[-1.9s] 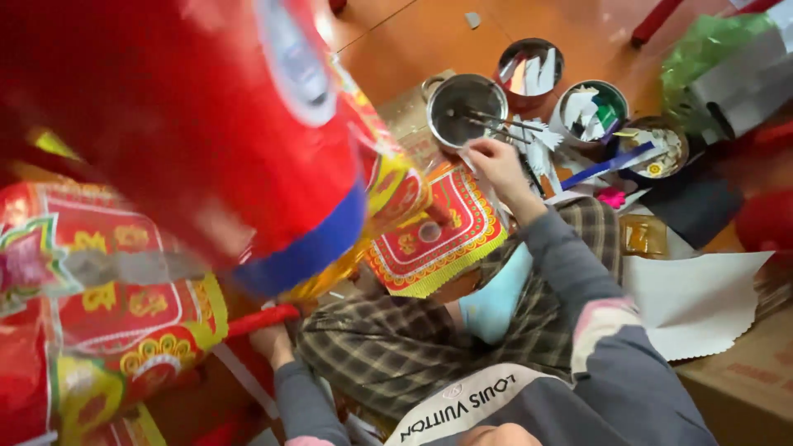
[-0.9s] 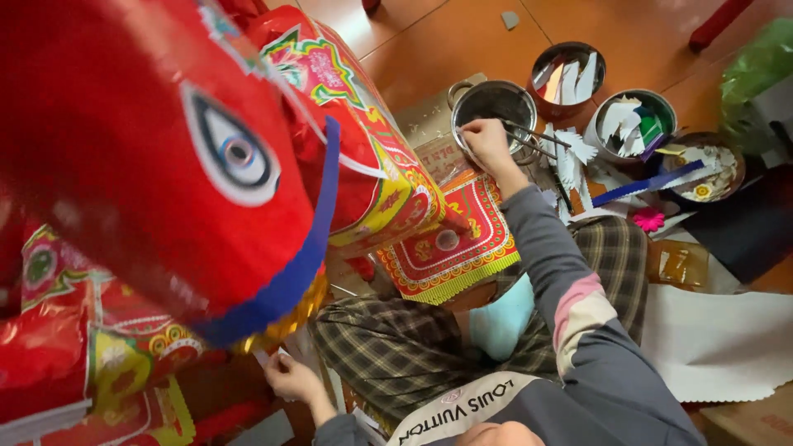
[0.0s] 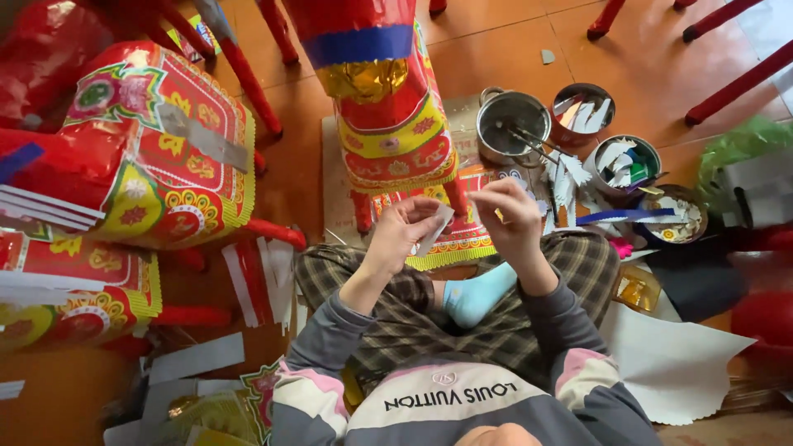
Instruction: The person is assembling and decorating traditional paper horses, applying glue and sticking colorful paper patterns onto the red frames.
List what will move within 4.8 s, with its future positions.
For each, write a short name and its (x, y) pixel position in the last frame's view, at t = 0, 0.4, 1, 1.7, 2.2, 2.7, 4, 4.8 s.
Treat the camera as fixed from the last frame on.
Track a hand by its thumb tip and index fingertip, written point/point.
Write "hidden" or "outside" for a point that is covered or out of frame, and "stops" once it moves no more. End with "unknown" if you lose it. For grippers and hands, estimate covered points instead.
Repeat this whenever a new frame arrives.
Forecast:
white fringed paper strip: (434, 229) (440, 236) (432, 235) (438, 174) (445, 79) (407, 169) (417, 146) (419, 119)
white fringed paper strip: hidden hidden hidden (307, 167) (327, 175) (346, 183) (341, 149) (353, 142)
left hand: (445, 219)/(440, 203) (445, 235)/(446, 217) (435, 238)/(437, 219) (280, 98)/(264, 74) (289, 65)/(264, 31) (302, 72)/(274, 36) (307, 104)/(280, 48) (310, 101)/(292, 44)
right hand: (477, 201)/(468, 194) (461, 232)/(445, 229) (467, 210)/(447, 208) (450, 99)/(443, 87) (446, 21)/outside (399, 48)/(398, 33) (439, 74)/(421, 46) (447, 69)/(414, 48)

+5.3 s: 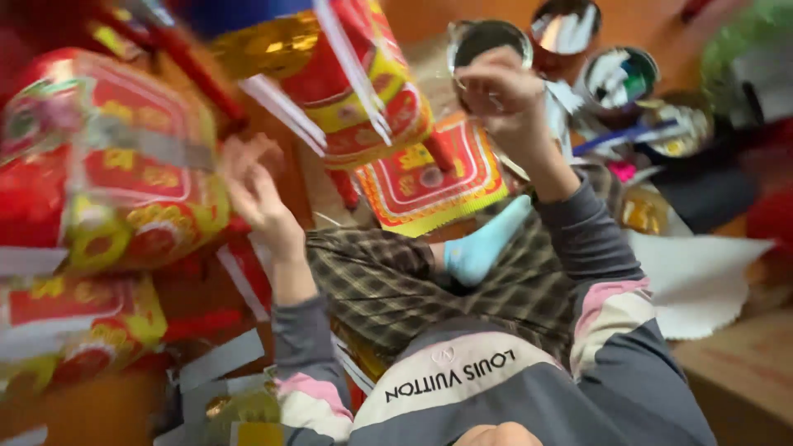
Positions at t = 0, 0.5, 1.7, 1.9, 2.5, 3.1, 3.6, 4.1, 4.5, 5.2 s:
white serrated leaf-shaped paper cutout: hidden (570, 101) (570, 101) (564, 98) (511, 141) (430, 207) (402, 219) (353, 242) (300, 214) outside
left hand: (264, 170)/(246, 147) (437, 221)/(441, 214) (431, 222)/(434, 208) (433, 216)/(434, 209) (475, 191)/(475, 182) (449, 225)/(447, 208) (410, 226)/(402, 209) (351, 244)/(331, 234) (293, 229)/(281, 217) outside
right hand: (467, 95)/(458, 84) (521, 144)/(521, 143) (572, 126)/(572, 127) (573, 117)/(570, 116) (529, 171)/(523, 157) (430, 211)/(434, 204) (409, 218)/(400, 190) outside (334, 280)/(345, 208) outside

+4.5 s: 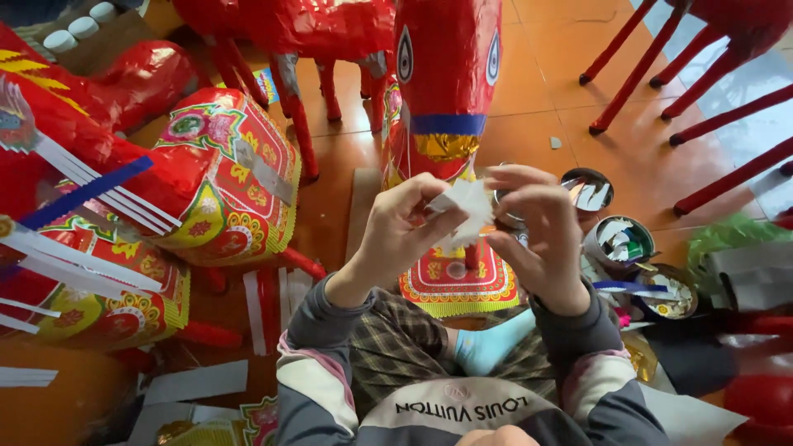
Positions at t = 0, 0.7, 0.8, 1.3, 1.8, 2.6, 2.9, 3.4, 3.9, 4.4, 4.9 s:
white serrated leaf-shaped paper cutout: (465, 208) (447, 48) (450, 50) (442, 53) (444, 43) (440, 73) stops
left hand: (463, 213)/(454, 206) (425, 51)/(434, 5) (427, 53)/(432, 4) (422, 51)/(416, 21) (409, 146)/(421, 98) (371, 152)/(383, 110) (385, 121)/(388, 78) (366, 149)/(366, 117) (452, 291)/(451, 288) (462, 289)/(460, 288) (465, 289)/(462, 289)
right hand: (494, 240)/(511, 205) (470, 47)/(461, 16) (473, 51)/(460, 18) (475, 56)/(469, 35) (484, 111)/(462, 97) (535, 149)/(519, 143) (517, 180)/(505, 175) (507, 236)/(502, 227) (552, 277)/(553, 279) (685, 307)/(685, 307) (691, 303)/(691, 306)

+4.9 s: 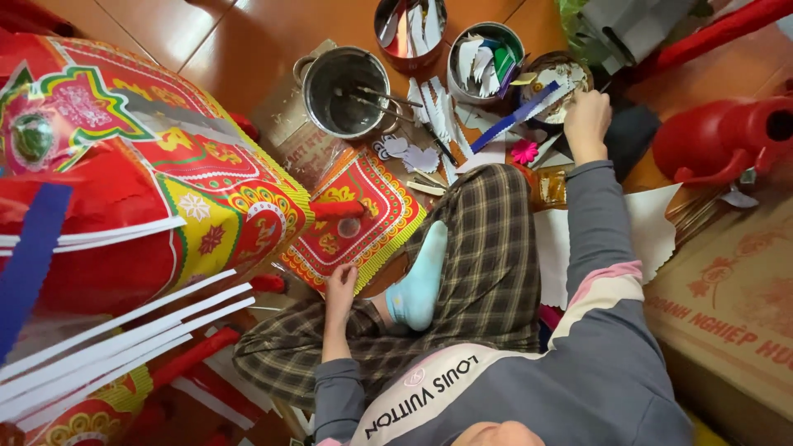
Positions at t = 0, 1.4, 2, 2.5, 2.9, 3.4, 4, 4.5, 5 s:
small yellow paper flower: hidden hidden hidden (387, 231) (383, 231) (335, 110) (337, 124) (338, 137) (353, 235)
small yellow paper flower: hidden hidden hidden (354, 272) (345, 276) hidden hidden hidden (327, 300)
left hand: (354, 269)/(354, 265) (352, 273)/(352, 269) (356, 285)/(354, 269) (357, 279)/(349, 273) (347, 281)/(340, 275) (354, 267)/(348, 258) (356, 266)/(352, 257) (339, 268)/(336, 262) (330, 300)/(320, 289)
right hand: (573, 104)/(575, 106) (562, 105)/(562, 103) (356, 257)/(356, 252) (354, 272)/(357, 267) (360, 250)/(350, 242) (311, 123)/(304, 119) (306, 111)/(301, 112) (303, 175)/(302, 163) (342, 300)/(326, 304)

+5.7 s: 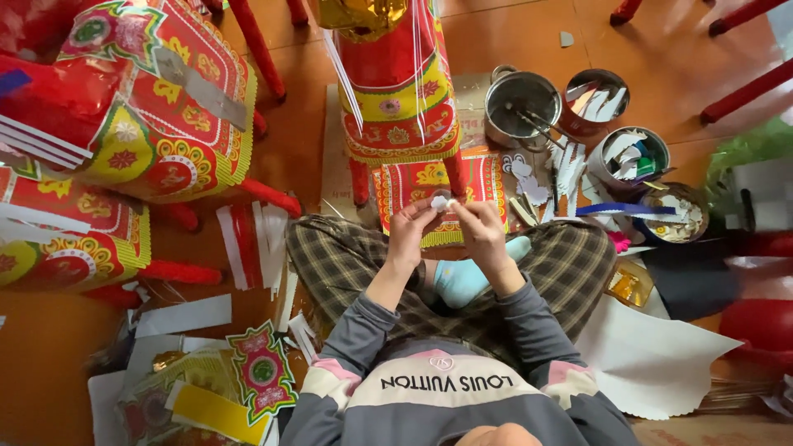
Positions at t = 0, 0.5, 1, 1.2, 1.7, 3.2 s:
small yellow paper flower: (444, 203) (429, 195) outside outside outside (274, 43)
left hand: (437, 208)/(436, 198) (420, 207)/(420, 195) (271, 61)/(243, 9) (286, 36)/outside (297, 40)/outside (384, 202)/(387, 196)
right hand: (456, 214)/(449, 204) (426, 215)/(416, 212) outside outside outside (514, 213)/(512, 213)

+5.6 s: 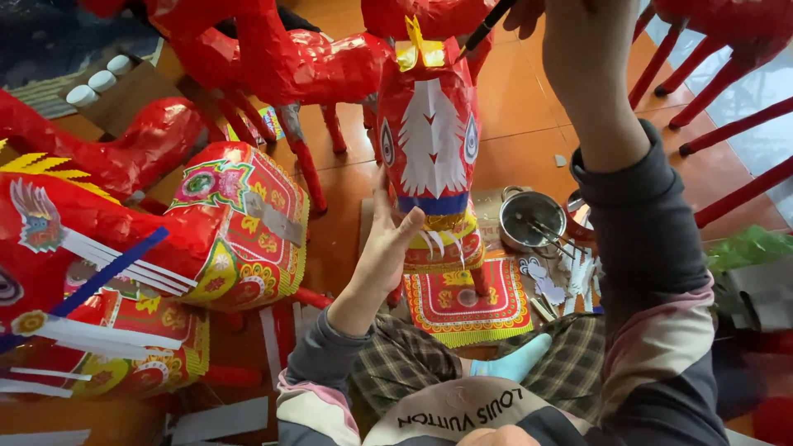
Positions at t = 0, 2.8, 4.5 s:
slim black-handled craft knife: (484, 30) (386, 57) hidden
right hand: outside (361, 26)/(379, 29) unknown

